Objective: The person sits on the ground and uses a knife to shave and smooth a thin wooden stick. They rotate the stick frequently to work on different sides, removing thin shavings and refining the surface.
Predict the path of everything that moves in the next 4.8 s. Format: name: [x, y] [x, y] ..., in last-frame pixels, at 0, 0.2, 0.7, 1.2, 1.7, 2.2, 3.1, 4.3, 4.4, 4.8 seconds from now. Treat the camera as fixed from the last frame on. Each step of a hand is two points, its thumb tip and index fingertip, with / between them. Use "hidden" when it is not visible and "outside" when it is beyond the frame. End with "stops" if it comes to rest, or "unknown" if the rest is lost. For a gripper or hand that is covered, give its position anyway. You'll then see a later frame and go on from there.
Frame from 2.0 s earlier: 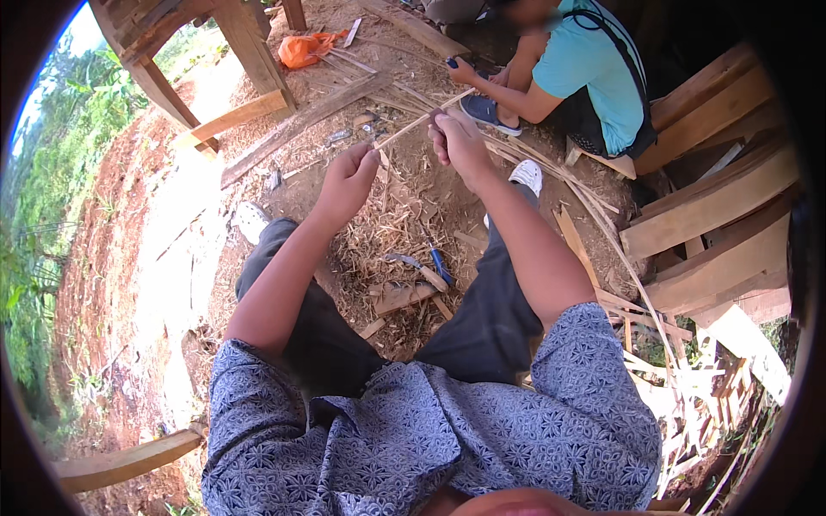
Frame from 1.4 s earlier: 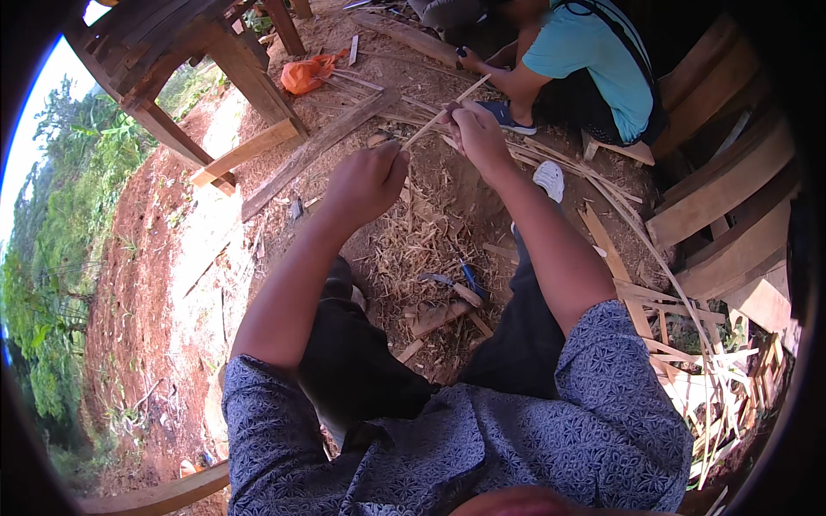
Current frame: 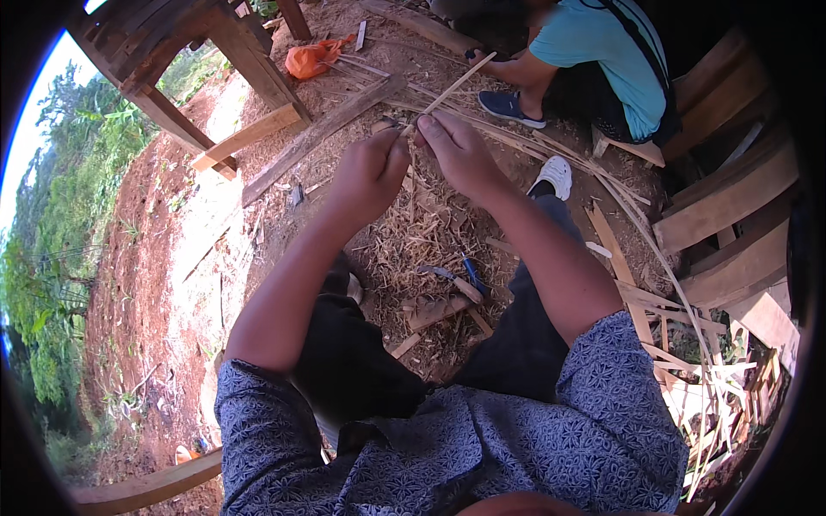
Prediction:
thin wooden stick: [443, 97] [415, 122] [374, 213] [372, 237] [353, 244] [356, 246] [369, 247] [397, 241] [385, 240] [391, 216]
left hand: [405, 145]/[397, 153] [378, 122]/[391, 142] [378, 120]/[380, 150] [392, 121]/[385, 158] [390, 117]/[384, 155] [406, 120]/[393, 160] [408, 130]/[391, 155] [405, 156]/[393, 174] [403, 152]/[396, 171] [383, 121]/[386, 158]
right hand: [427, 119]/[423, 144] [413, 134]/[414, 156] [376, 188]/[377, 212] [369, 204]/[376, 226] [351, 261]/[373, 277] [352, 266]/[367, 279] [366, 222]/[381, 234] [402, 193]/[396, 208] [395, 204]/[393, 220] [400, 211]/[400, 227]

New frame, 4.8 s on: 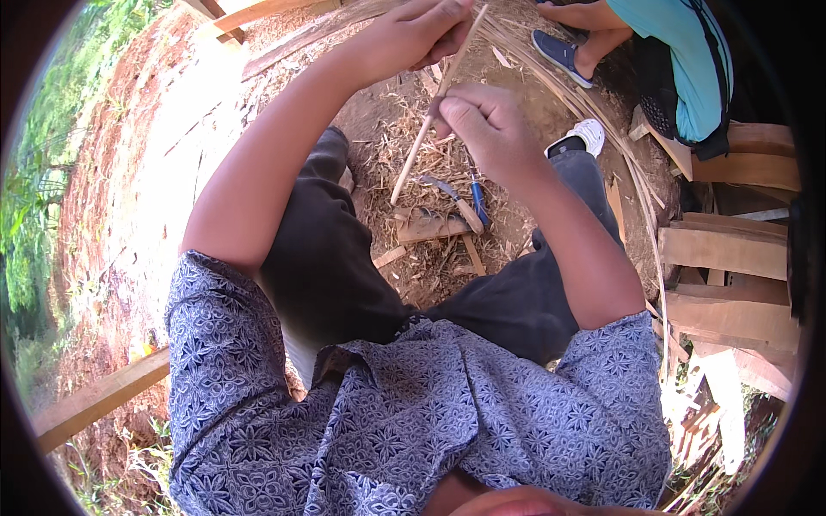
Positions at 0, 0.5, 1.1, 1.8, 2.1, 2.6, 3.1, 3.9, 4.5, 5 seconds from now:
thin wooden stick: [438, 103] [530, 21] [545, 12] [540, 26] [531, 25] [532, 31] [539, 28] [537, 28] [546, 21] [550, 17]
left hand: outside/[453, 37] [482, 45]/[462, 63] [517, 31]/[487, 58] [510, 45]/[489, 72] [509, 55]/[489, 79] [503, 38]/[485, 68] [517, 43]/[499, 70] [517, 38]/[497, 63] [511, 43]/[492, 58] [482, 39]/[474, 41]
right hand: [453, 101]/[443, 120] [512, 38]/[494, 52] [548, 16]/[536, 36] [553, 26]/[538, 39] [537, 25]/[528, 44] [527, 40]/[520, 60] [547, 25]/[538, 45] [532, 37]/[520, 57] [561, 23]/[538, 24] [564, 15]/[542, 18]

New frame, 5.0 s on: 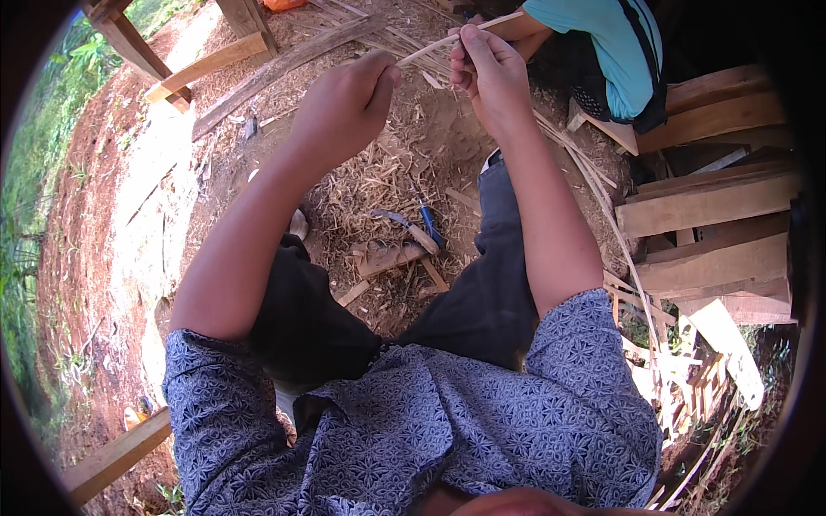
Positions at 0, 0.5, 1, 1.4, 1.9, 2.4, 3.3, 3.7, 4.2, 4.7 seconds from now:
thin wooden stick: [457, 37] [450, 28] [446, 31] [464, 41] [460, 36] [459, 37] [437, 28] [462, 51] [455, 48] [446, 33]
left hand: [395, 74]/[390, 77] [402, 63]/[400, 77] [418, 66]/[419, 85] [435, 81]/[432, 102] [438, 78]/[436, 101] [439, 80]/[434, 100] [419, 59]/[428, 82] [428, 96]/[428, 121] [436, 89]/[430, 115] [424, 80]/[420, 108]
right hand: [471, 32]/[452, 39] [417, 48]/[400, 61] [438, 36]/[421, 49] [481, 5]/[463, 12] [468, 19]/[446, 27] [461, 24]/[443, 34] [432, 39]/[412, 49] [484, 23]/[466, 28] [462, 32]/[440, 47] [444, 41]/[419, 54]

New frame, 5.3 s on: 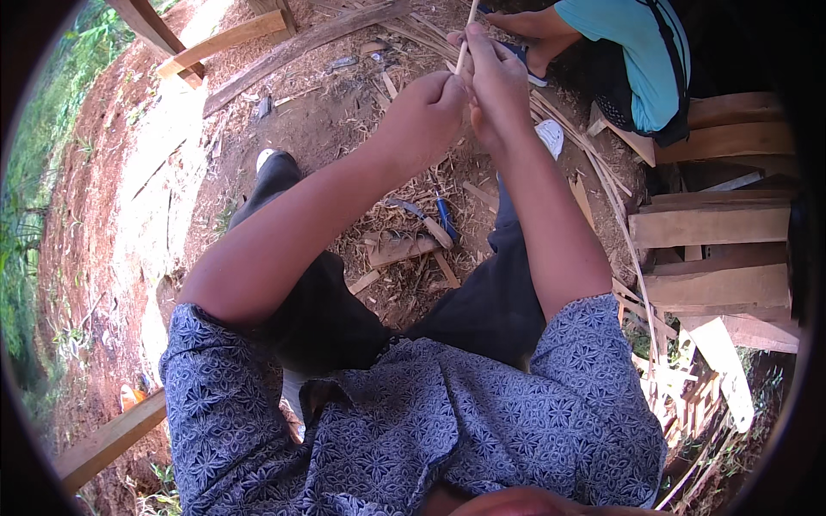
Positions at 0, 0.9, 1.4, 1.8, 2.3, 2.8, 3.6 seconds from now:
thin wooden stick: [467, 32] [474, 43] [466, 36] [498, 45] [494, 46] [488, 40] [488, 50]
left hand: [463, 85]/[461, 108] [473, 94]/[472, 117] [466, 86]/[473, 115] [487, 95]/[479, 122] [492, 98]/[482, 124] [491, 85]/[479, 116] [488, 96]/[480, 124]
right hand: [477, 29]/[452, 41] [477, 24]/[459, 32] [476, 30]/[456, 36] [500, 23]/[476, 30] [503, 18]/[478, 24] [494, 19]/[470, 25] [491, 28]/[466, 41]

